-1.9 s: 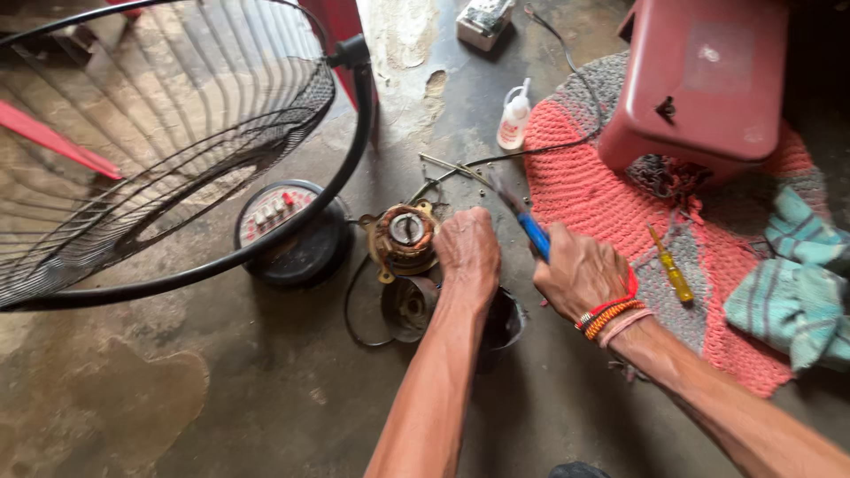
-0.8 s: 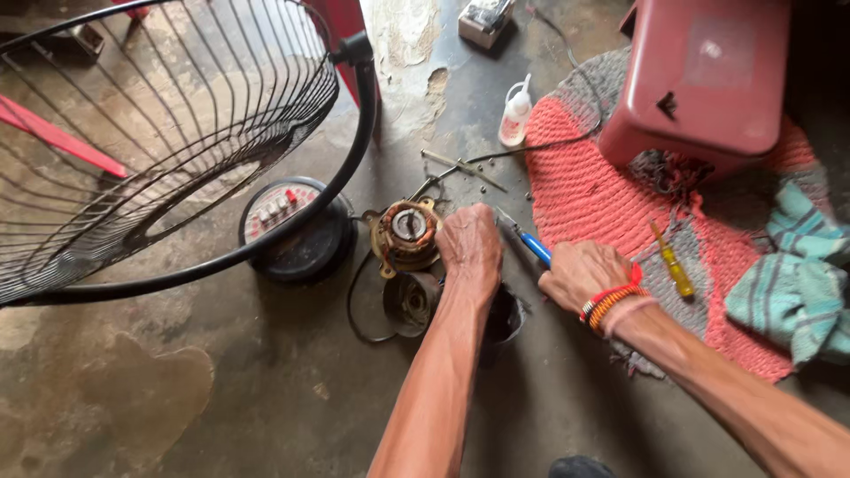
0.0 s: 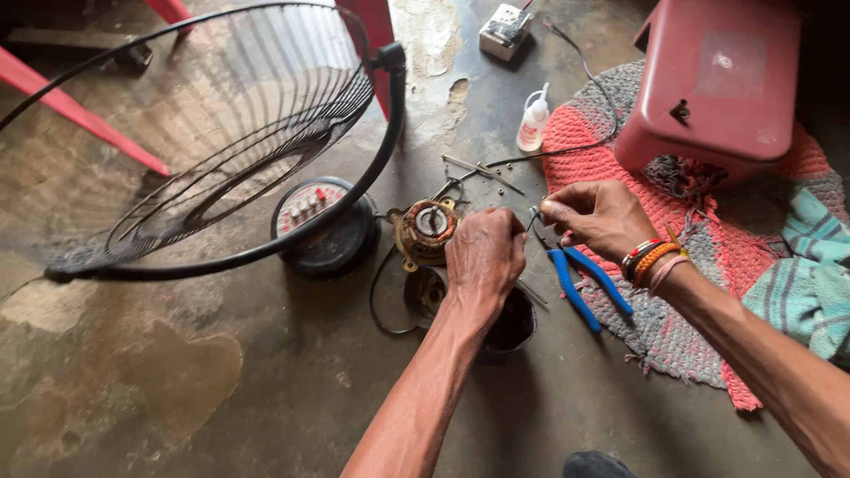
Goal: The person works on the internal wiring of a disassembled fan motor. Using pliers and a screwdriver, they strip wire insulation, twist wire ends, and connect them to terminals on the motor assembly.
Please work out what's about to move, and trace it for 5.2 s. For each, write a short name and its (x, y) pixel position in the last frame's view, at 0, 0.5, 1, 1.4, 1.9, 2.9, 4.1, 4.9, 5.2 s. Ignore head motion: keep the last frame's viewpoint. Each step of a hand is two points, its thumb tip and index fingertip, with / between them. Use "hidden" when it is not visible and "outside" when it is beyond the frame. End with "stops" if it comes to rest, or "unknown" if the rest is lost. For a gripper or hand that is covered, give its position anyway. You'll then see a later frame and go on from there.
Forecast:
thin black motor wire: (530, 222) (516, 216) (508, 220) (510, 216) (502, 225) (502, 226) (499, 222) (489, 219) (486, 222)
left hand: (523, 235)/(517, 233) (507, 216)/(509, 214) (499, 221)/(499, 215) (509, 223)/(500, 220) (484, 235)/(492, 223) (492, 229)/(489, 227) (493, 223)/(483, 226) (489, 223)/(488, 224) (482, 219)/(477, 224)
right hand: (547, 208)/(545, 213) (521, 214)/(519, 223) (523, 219)/(514, 217) (514, 208)/(505, 217) (513, 218)/(512, 226) (509, 222)/(513, 243) (513, 213)/(509, 226) (523, 208)/(521, 193) (497, 218)/(487, 223)

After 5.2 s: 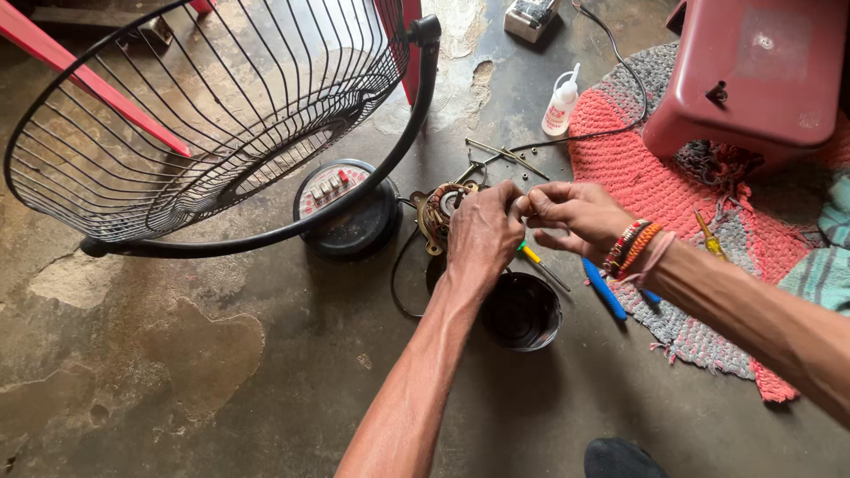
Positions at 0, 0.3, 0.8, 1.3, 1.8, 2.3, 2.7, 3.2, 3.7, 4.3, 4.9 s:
blue-handled pliers: (603, 276) (603, 276) (603, 276) (603, 276) (604, 256) (614, 240) (583, 233) (589, 232) (591, 218) (588, 239) (608, 247)
left hand: (523, 198)/(516, 203) (518, 228)/(524, 232) (523, 205)/(530, 205) (529, 209)/(530, 208) (520, 205)/(522, 202) (524, 205)/(521, 200) (522, 206)/(516, 201) (523, 209)/(519, 204) (526, 197)/(513, 220) (515, 190)/(496, 195) (489, 195)/(511, 180)
right hand: (536, 198)/(524, 204) (610, 138)/(601, 139) (555, 190)/(548, 180) (537, 200)/(532, 209) (576, 249)/(611, 204) (596, 242)/(597, 249) (578, 265)/(576, 253) (587, 259)/(593, 255) (571, 237)/(606, 245) (564, 258)/(601, 286) (574, 265)/(607, 295)

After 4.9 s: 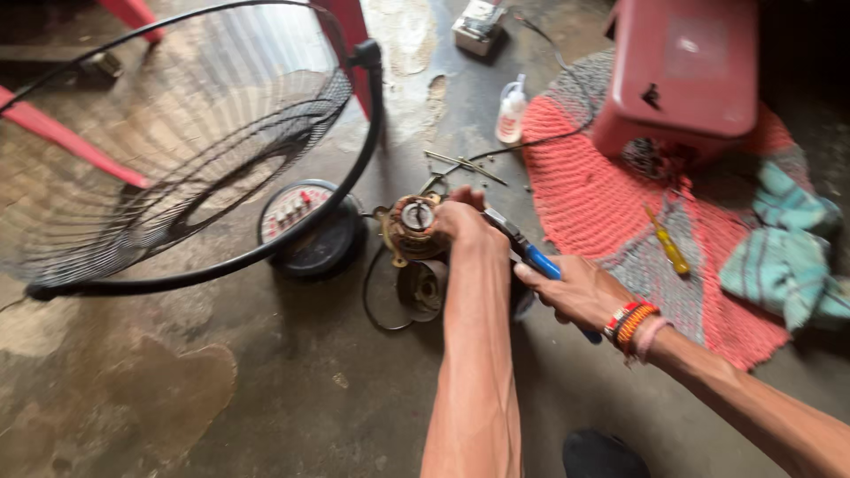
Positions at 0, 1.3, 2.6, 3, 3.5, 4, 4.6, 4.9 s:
blue-handled pliers: (530, 254) (557, 249) (555, 250) (555, 251) (553, 248) (552, 246) (572, 226) (558, 240)
left hand: (439, 208)/(458, 192) (441, 208)/(451, 218) (449, 209)/(458, 217) (449, 209)/(459, 217) (445, 209)/(458, 218) (441, 209)/(456, 217) (440, 209)/(450, 216) (445, 207)/(458, 203)
right hand: (519, 270)/(554, 294) (555, 269)/(564, 280) (554, 268)/(563, 265) (556, 267)/(563, 265) (552, 266)/(565, 265) (551, 262)/(567, 259) (562, 239)/(581, 255) (540, 248)/(549, 262)

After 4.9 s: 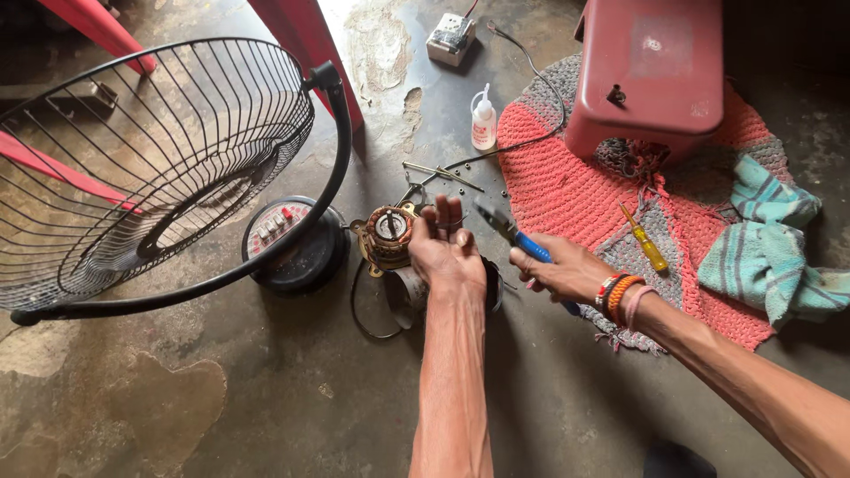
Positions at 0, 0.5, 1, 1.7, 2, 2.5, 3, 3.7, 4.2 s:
blue-handled pliers: (526, 246) (498, 193) (508, 183) (509, 238) stops
thin black motor wire: hidden (470, 220) (470, 217) (448, 201) (447, 202) (450, 202) stops
left hand: (417, 216)/(428, 212) (435, 210)/(454, 200) (464, 221)/(458, 216) (442, 214)/(438, 214) (440, 217)/(436, 218) (450, 213)/(442, 220) (446, 207)/(444, 213) stops
right hand: (508, 254)/(520, 268) (474, 219)/(477, 215) (484, 202)/(487, 204) (505, 257)/(502, 251) (508, 255)/(504, 254) (502, 258)/(513, 263) (506, 257)/(516, 260) (505, 256)/(519, 262) (507, 256)/(523, 255)

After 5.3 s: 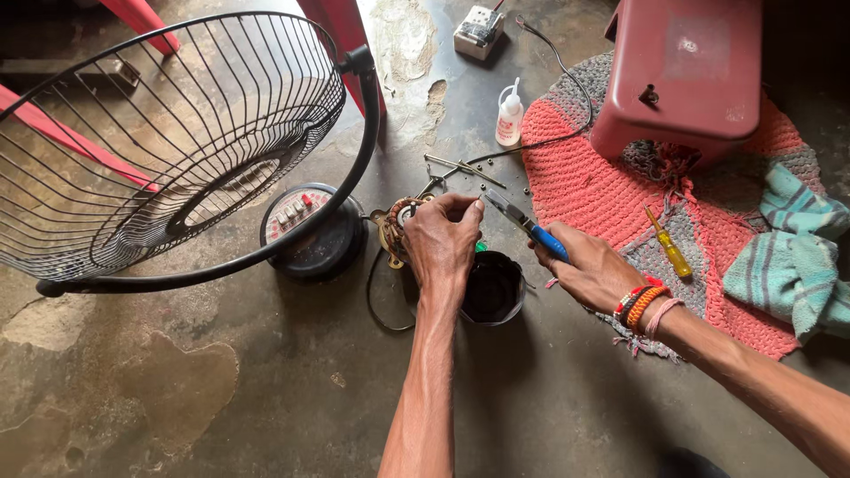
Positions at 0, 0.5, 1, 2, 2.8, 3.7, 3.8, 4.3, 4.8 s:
blue-handled pliers: (538, 234) (536, 238) (534, 237) (544, 231) (559, 250) stops
right hand: (546, 256)/(549, 256) (536, 258)/(546, 258) (529, 253)/(547, 258) (535, 251)/(558, 228) (495, 186)/(498, 190) (489, 188)/(483, 189) (485, 191)/(481, 188) (479, 204)/(489, 181) (479, 209)/(476, 201)

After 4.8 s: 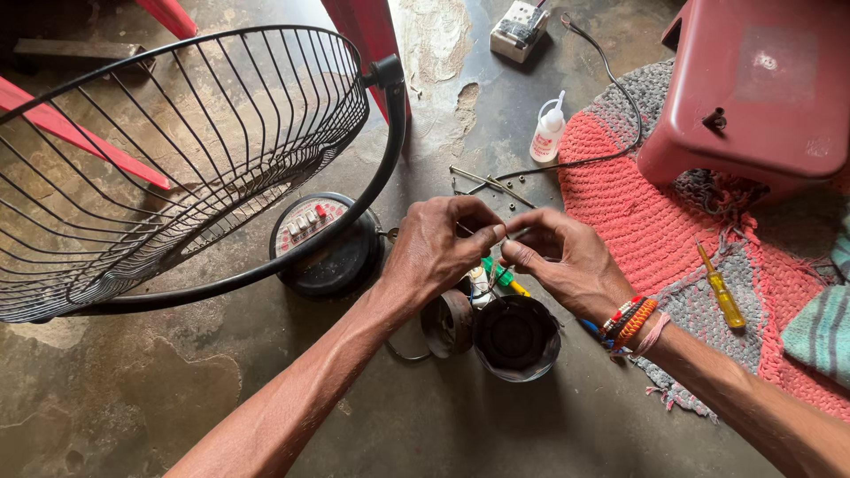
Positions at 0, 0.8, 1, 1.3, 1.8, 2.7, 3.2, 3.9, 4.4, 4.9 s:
thin black motor wire: (502, 244) (477, 222) (483, 227) (477, 251) (490, 281) (526, 281) (501, 251) (497, 260) (478, 247) (474, 248)
left hand: (500, 229)/(499, 224) (459, 214)/(453, 220) (475, 229)/(470, 224) (469, 233)/(467, 236) (464, 260)/(464, 254) (475, 283)/(473, 277) (493, 262)/(485, 255) (477, 275)/(476, 267) (461, 236)/(462, 230) (463, 245)/(460, 235)
right hand: (510, 244)/(506, 232) (493, 237)/(490, 233) (492, 240)/(491, 235) (501, 252)/(503, 237) (498, 267)/(501, 256) (544, 241)/(536, 239) (515, 244)/(511, 242) (507, 246)/(514, 239) (488, 259)/(489, 255) (479, 254)/(482, 246)

